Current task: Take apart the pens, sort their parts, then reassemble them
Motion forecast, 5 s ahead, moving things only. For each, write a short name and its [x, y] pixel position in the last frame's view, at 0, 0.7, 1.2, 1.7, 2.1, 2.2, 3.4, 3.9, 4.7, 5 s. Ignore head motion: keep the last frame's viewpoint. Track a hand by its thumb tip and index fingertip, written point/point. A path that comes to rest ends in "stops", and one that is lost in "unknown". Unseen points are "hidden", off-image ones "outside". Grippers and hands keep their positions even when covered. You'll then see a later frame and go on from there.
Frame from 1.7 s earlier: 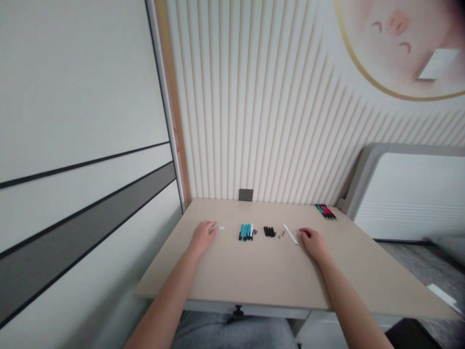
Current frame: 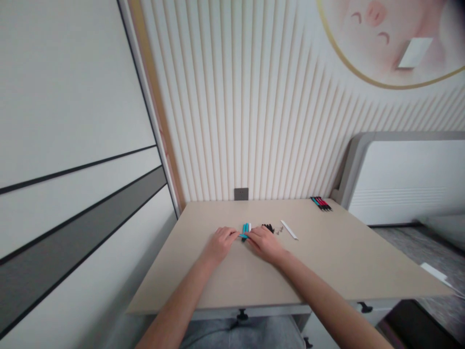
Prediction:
teal pen barrel with black end: [243, 235] [253, 237] [252, 239] [245, 248] [248, 247] [246, 246] [246, 239] stops
left hand: [235, 239]/[241, 235] [217, 231]/[220, 228] [218, 229]/[222, 225] [244, 245]/[248, 242] [248, 249]/[251, 243] [247, 249]/[249, 242] [241, 245]/[243, 240] stops
right hand: [250, 241]/[245, 238] [256, 241]/[254, 243] [256, 243]/[252, 241] [251, 252]/[248, 247] [251, 245]/[248, 246] [252, 242]/[250, 244] [261, 236]/[260, 237] [259, 238]/[258, 239] [256, 244]/[253, 242] [258, 240]/[255, 238]

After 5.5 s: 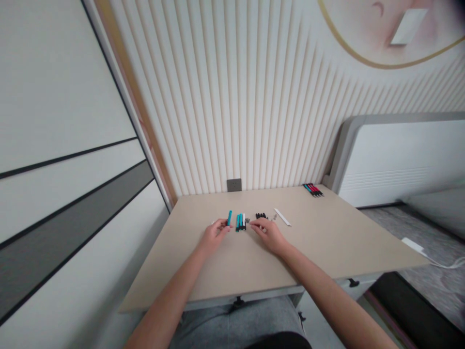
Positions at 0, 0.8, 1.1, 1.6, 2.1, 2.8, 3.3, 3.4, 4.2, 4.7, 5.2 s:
teal pen barrel with black end: [229, 219] [238, 228] [238, 229] [238, 228] [235, 226] [238, 229] [238, 229] [238, 230] [239, 232] [234, 226] [233, 225]
white ink refill: [281, 217] [281, 217] [276, 214] [278, 213] [257, 217] [249, 231] [247, 231] [247, 230] [249, 232] [251, 226] [246, 229]
left hand: [229, 227]/[231, 224] [229, 231]/[231, 229] [229, 231]/[232, 229] [229, 231]/[232, 229] [227, 228]/[230, 227] [230, 232]/[232, 230] [230, 231]/[232, 230] [230, 232]/[232, 232] [233, 234]/[234, 234] [228, 228]/[229, 228] [227, 227]/[229, 227]
right hand: [253, 227]/[248, 225] [281, 217]/[282, 218] [282, 217]/[283, 219] [285, 215]/[284, 218] [264, 219]/[260, 218] [253, 230]/[249, 228] [252, 231]/[246, 226] [252, 230]/[246, 226] [251, 231]/[246, 229] [255, 225]/[253, 219] [254, 227]/[254, 232]

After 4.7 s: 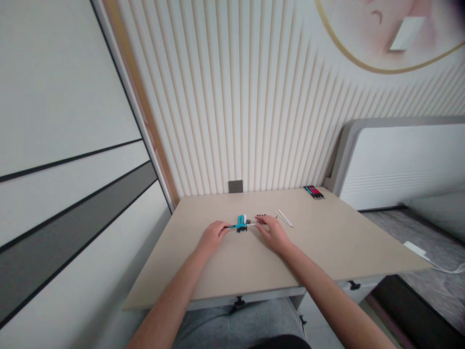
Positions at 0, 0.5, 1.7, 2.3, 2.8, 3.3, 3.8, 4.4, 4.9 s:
teal pen barrel with black end: [235, 227] [235, 226] [231, 223] [230, 222] [231, 223] [233, 227] [231, 224] [221, 215] [228, 221]
white ink refill: [253, 225] [250, 228] [251, 222] [250, 221] [250, 222] [248, 226] [246, 224] [236, 212] [243, 218]
left hand: [229, 229]/[231, 228] [228, 228]/[230, 227] [225, 225]/[227, 225] [224, 225]/[226, 225] [225, 226]/[227, 225] [227, 228]/[230, 227] [225, 226]/[227, 225] [213, 219]/[216, 217] [220, 223]/[222, 223]
right hand: [256, 226]/[254, 220] [255, 228]/[255, 233] [261, 222]/[259, 220] [261, 222]/[257, 222] [260, 224]/[255, 224] [257, 226]/[253, 224] [262, 220]/[258, 217] [270, 221]/[265, 219] [275, 220]/[272, 217]

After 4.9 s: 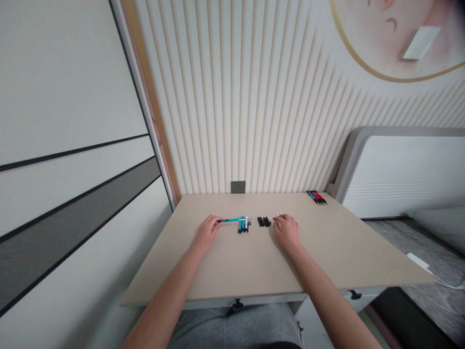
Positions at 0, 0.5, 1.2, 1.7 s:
right hand: [277, 223]/[274, 220] [260, 225]/[261, 223] [268, 221]/[264, 219] [265, 223]/[261, 222]

